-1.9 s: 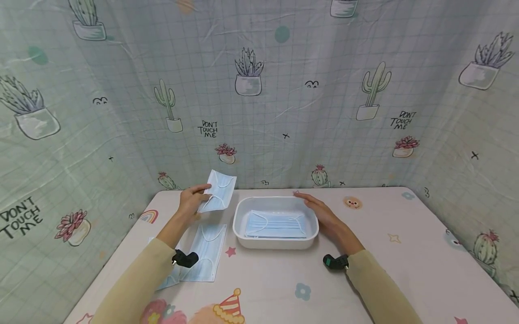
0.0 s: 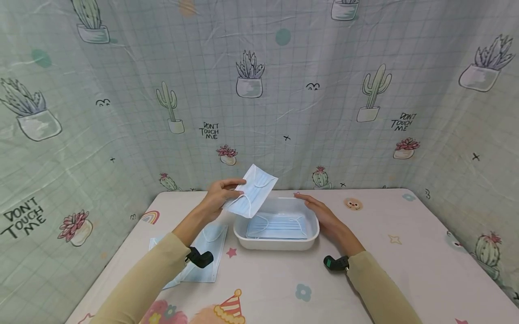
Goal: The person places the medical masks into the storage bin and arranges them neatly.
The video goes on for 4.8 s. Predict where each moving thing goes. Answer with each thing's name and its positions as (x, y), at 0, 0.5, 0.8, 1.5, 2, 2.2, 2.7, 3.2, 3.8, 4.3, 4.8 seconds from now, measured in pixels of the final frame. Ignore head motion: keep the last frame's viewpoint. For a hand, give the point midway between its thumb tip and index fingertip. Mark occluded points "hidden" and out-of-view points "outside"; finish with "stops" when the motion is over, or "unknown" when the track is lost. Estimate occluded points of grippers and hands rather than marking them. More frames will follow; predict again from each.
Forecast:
light blue medical mask: (253, 192) (261, 192) (266, 192) (276, 200) (280, 210) (279, 214) (278, 219) (278, 221) stops
left hand: (242, 188) (251, 186) (257, 186) (266, 192) (272, 199) (273, 203) (274, 208) (274, 210) (274, 214) stops

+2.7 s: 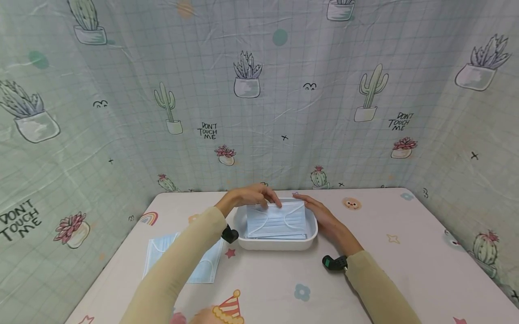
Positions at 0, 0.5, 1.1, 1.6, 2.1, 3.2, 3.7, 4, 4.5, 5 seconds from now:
left hand: (272, 207) (272, 210) (272, 214) (271, 214) (269, 215) (232, 196) (185, 207) (168, 218) (156, 239) (153, 244)

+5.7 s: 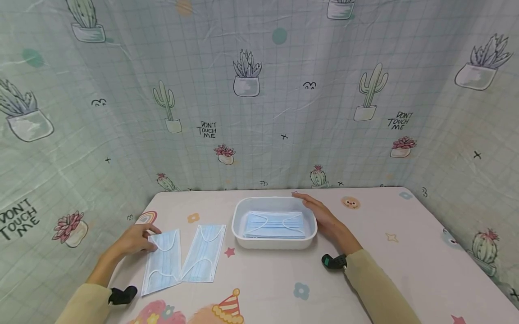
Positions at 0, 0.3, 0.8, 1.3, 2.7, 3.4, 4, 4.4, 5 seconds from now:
light blue medical mask: (163, 260) (164, 255) (164, 250) (165, 242) (170, 225) (177, 215) (187, 205) (195, 199) (217, 198)
left hand: (154, 241) (156, 232) (157, 231) (157, 230) (161, 219) (171, 207) (180, 198) (189, 192) (209, 189)

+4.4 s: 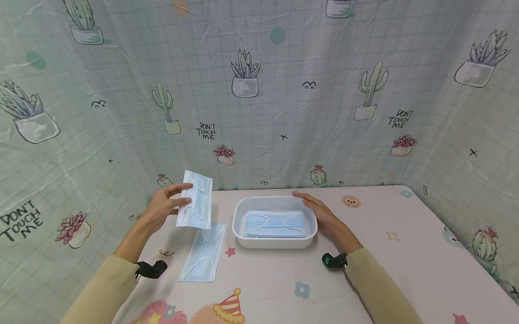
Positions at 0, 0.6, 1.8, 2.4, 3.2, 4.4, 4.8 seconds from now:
light blue medical mask: (195, 200) (215, 198) (256, 198) (268, 206) (278, 220) (278, 223) (278, 226)
left hand: (189, 193) (209, 189) (253, 189) (267, 196) (280, 210) (282, 211) (281, 214)

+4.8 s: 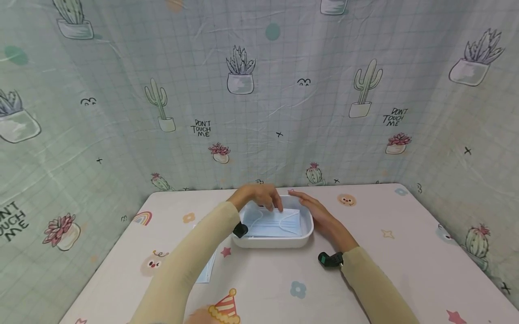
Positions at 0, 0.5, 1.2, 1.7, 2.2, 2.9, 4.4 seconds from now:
light blue medical mask: (207, 268) (207, 268) (207, 268) (207, 268) (207, 268) (207, 268) (186, 241)
left hand: (275, 211) (275, 211) (273, 210) (264, 201) (227, 197) (197, 222) (192, 231)

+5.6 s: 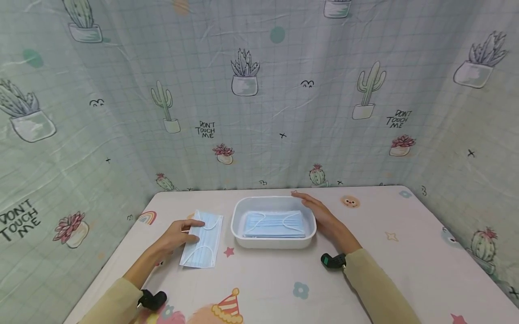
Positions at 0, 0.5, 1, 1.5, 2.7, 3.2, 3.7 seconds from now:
light blue medical mask: (202, 240) (201, 237) (200, 230) (200, 223) (218, 211) (233, 203) (243, 198)
left hand: (199, 234) (198, 233) (198, 225) (197, 217) (216, 202) (230, 195) (243, 191)

